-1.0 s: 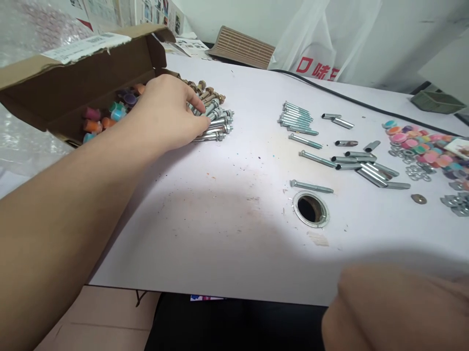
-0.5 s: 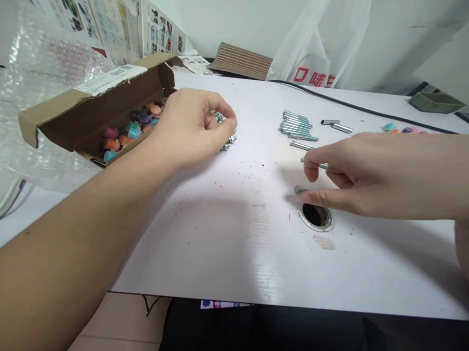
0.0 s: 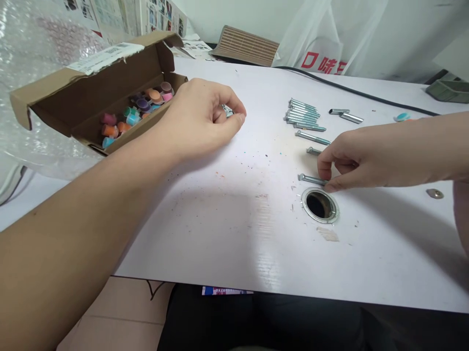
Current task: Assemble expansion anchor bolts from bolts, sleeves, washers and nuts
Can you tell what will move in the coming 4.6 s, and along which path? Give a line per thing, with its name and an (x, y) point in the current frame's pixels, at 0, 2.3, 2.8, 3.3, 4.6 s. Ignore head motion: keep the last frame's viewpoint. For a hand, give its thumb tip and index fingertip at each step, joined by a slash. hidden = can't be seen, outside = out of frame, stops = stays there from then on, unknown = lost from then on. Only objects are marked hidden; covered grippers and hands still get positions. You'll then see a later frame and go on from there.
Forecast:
silver threaded bolt: (314, 180) (246, 135) (248, 132) stops
silver expansion sleeve: (356, 137) (356, 137) (355, 113) (354, 81) hidden
left hand: (241, 121)/(242, 124) (246, 154)/(246, 152) (244, 156)/(246, 152) (244, 156)/(245, 152) (243, 155)/(243, 154)

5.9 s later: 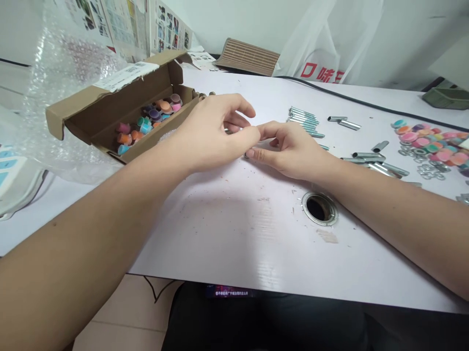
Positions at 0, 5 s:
left hand: (251, 139)/(254, 122) (260, 156)/(253, 157)
right hand: (244, 156)/(243, 147) outside

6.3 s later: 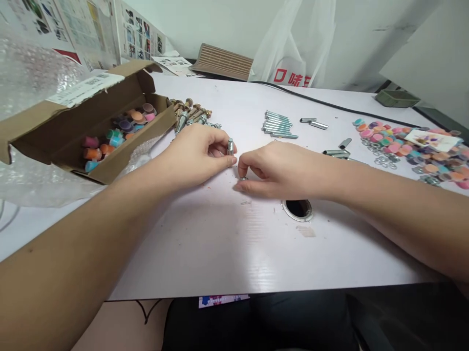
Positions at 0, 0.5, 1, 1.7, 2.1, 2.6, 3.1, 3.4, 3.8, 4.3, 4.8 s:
flat metal washer: hidden (272, 115) (233, 137) (236, 131) (231, 144) (236, 148) (234, 148) (235, 150) (237, 150) (233, 151) (230, 146)
small spring washer: hidden hidden hidden (273, 188) (273, 188) (273, 188) (273, 188) (271, 192) (265, 182) (229, 142) (229, 143)
left hand: (234, 160)/(231, 164) (234, 159)/(233, 164) (234, 161)/(224, 165) (234, 162)/(221, 166) (234, 161)/(219, 163) (234, 166)/(232, 167) (234, 163)/(221, 167) (235, 164)/(226, 167) (235, 165)/(234, 166) (234, 164)/(230, 167) (231, 160)/(223, 163)
right hand: (243, 186)/(248, 185) (250, 114)/(249, 123) (221, 130)/(214, 129) (229, 124)/(234, 116) (222, 142)/(224, 135) (253, 106)/(255, 106) (276, 183)/(287, 179) (271, 195)/(281, 191) (264, 191)/(275, 188) (231, 137)/(239, 149) (236, 192)/(246, 184)

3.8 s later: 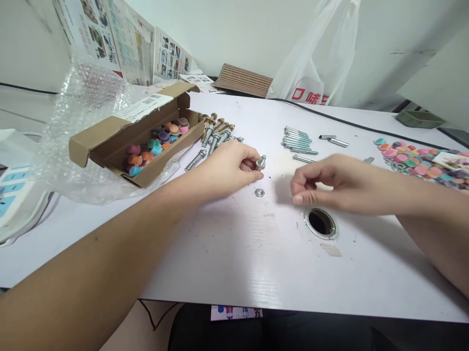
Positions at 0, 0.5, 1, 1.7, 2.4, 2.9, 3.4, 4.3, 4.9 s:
silver hex nut: (259, 192) (259, 192) (260, 193) (254, 148) (256, 152) (256, 152) (255, 151) (256, 156) (256, 156)
flat metal washer: (261, 163) (258, 164) (255, 159) stops
small spring washer: (295, 197) (260, 157) (257, 158) (254, 156) (254, 158) stops
left hand: (258, 177)/(257, 178) (257, 176)/(254, 179) (255, 172)/(247, 174) (250, 178)/(250, 176) (250, 178)/(247, 177) (253, 177)/(253, 175) stops
right hand: (289, 204)/(298, 202) (258, 151)/(264, 162) (259, 203)/(267, 196) (254, 158)/(252, 154) (252, 165)/(253, 160) (259, 150)/(267, 156) unknown

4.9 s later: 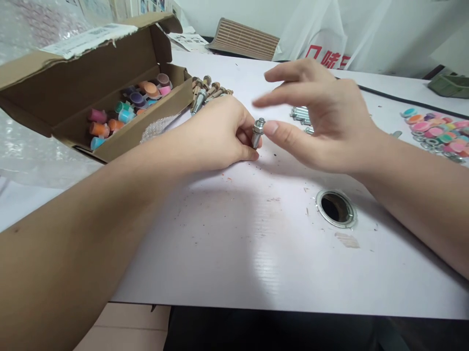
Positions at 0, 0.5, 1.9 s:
right hand: (269, 125)/(266, 118) (284, 105)/(291, 123) (300, 99)/(298, 107)

